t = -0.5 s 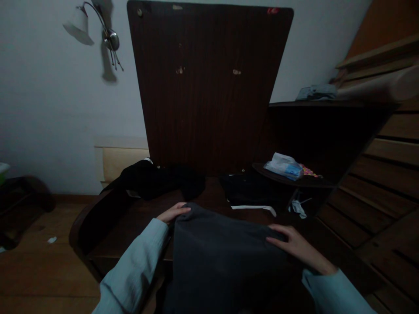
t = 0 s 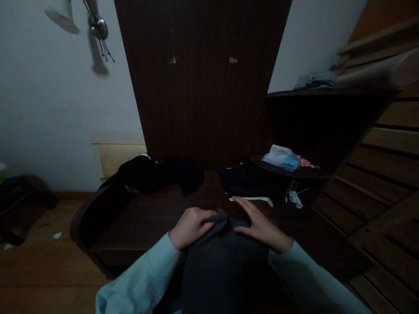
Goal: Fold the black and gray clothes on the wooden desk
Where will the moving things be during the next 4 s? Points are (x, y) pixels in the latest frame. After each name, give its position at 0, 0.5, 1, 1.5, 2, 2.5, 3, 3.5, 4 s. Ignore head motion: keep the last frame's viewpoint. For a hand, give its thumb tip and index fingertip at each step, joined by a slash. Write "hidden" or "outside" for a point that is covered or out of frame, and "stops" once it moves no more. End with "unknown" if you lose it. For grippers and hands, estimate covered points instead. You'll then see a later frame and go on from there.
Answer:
dark gray T-shirt: (226, 269) (243, 271) (261, 253) (261, 242) (227, 253) (223, 237) (205, 231) stops
left hand: (216, 222)/(220, 221) (223, 275)/(224, 233) (212, 215)/(209, 221) (168, 198)/(170, 196) (139, 182)/(139, 181) (139, 173)/(139, 171) (173, 190)/(167, 180) (171, 194)/(168, 185) (174, 201)/(181, 197)
right hand: (238, 225)/(233, 203) (278, 216)/(280, 213) (333, 182)/(332, 184) (349, 168)/(356, 179) (271, 195)/(268, 196) (265, 177)/(263, 175) (222, 188)/(225, 179) (224, 190)/(224, 183) (217, 201)/(209, 195)

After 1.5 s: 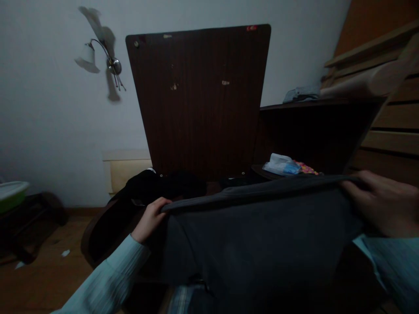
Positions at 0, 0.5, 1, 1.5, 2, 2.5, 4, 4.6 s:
dark gray T-shirt: (259, 253) (229, 267) (224, 250) (208, 246) (207, 249) (206, 248) (212, 248) (214, 253)
left hand: (169, 210)/(172, 208) (144, 196)/(143, 195) (144, 187)/(144, 185) (176, 203)/(170, 193) (174, 207)/(171, 198) (176, 215)/(184, 210) (202, 197)/(201, 189) (203, 204)/(205, 206)
right hand: (337, 175)/(348, 186) (270, 205)/(268, 206) (264, 187)/(262, 185) (224, 200)/(226, 191) (225, 201)/(226, 194) (219, 213)/(210, 207) (216, 216)/(213, 215) (217, 215)/(213, 215)

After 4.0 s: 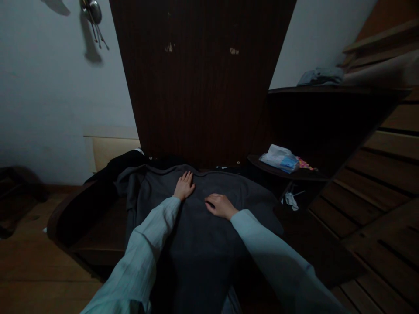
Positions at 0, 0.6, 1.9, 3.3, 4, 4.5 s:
dark gray T-shirt: (200, 234) (202, 239) (191, 235) (199, 236) (194, 234) (187, 238)
left hand: (194, 184)/(193, 175) (195, 191)/(196, 193) (135, 235)/(129, 241) (111, 244)/(109, 247) (93, 222)/(93, 225) (104, 231)/(104, 234)
right hand: (207, 204)/(204, 203) (208, 203)/(204, 202) (246, 243)/(252, 247) (284, 234)/(286, 229) (292, 209)/(294, 204) (281, 228)/(272, 223)

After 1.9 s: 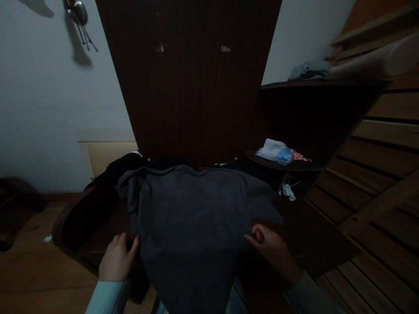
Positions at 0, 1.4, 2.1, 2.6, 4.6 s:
left hand: (139, 236)/(134, 243) (117, 246)/(114, 250) (97, 226)/(97, 229) (109, 235)/(109, 238) (112, 235)/(110, 238)
right hand: (247, 235)/(254, 238) (282, 223)/(284, 219) (288, 198)/(290, 194) (279, 217)/(271, 214) (276, 229)/(275, 234)

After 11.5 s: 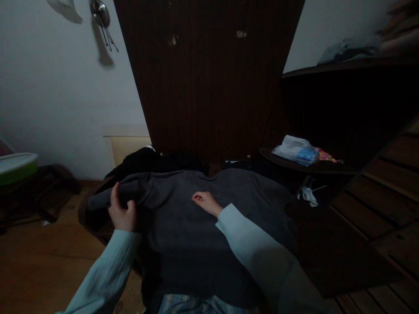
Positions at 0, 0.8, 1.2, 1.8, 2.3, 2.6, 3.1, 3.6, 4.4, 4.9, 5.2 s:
dark gray T-shirt: (208, 235) (209, 235) (209, 236) (210, 237) (208, 235) (209, 234) (209, 233) (211, 234) (204, 231) (196, 231) (196, 231)
left hand: (131, 200)/(123, 183) (140, 228)/(146, 221) (129, 225)/(129, 222) (131, 225)/(133, 225) (158, 182)/(169, 179) (162, 176)/(166, 179) (167, 177)/(166, 176) (161, 180)/(159, 179) (161, 170)/(163, 169) (193, 178)/(198, 176) (199, 183)/(202, 185)
right hand: (193, 200)/(191, 202) (194, 195)/(192, 194) (193, 197)/(194, 202) (189, 205)/(195, 202) (192, 210)/(195, 206) (192, 208)/(195, 205) (194, 207)/(192, 210) (194, 207)/(191, 210) (192, 196)/(188, 195) (204, 189)/(200, 192) (205, 187)/(204, 185)

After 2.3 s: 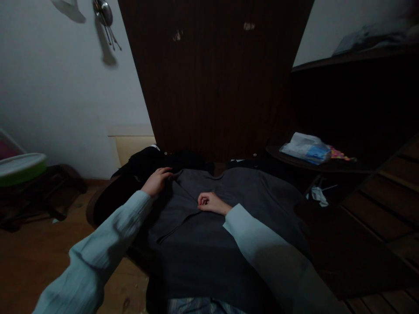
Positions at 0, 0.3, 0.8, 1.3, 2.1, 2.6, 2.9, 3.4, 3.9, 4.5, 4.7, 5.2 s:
dark gray T-shirt: (216, 235) (217, 234) (217, 234) (218, 235) (211, 232) (203, 231) stops
left hand: (163, 181)/(174, 178) (167, 175)/(170, 178) (171, 176)/(170, 175) (165, 179)/(164, 178) (166, 169)/(167, 168) (198, 177)/(203, 175) (204, 182)/(207, 184) (206, 182)/(207, 182) stops
right hand: (198, 209)/(200, 206) (198, 208)/(201, 205) (200, 206)/(198, 209) (200, 206)/(197, 209) (197, 195)/(193, 194) (209, 188)/(205, 191) (210, 186)/(209, 184) (208, 188)/(208, 184) (208, 188)/(207, 183) (242, 203)/(242, 197) (291, 232)/(295, 221) (299, 224)/(288, 215)

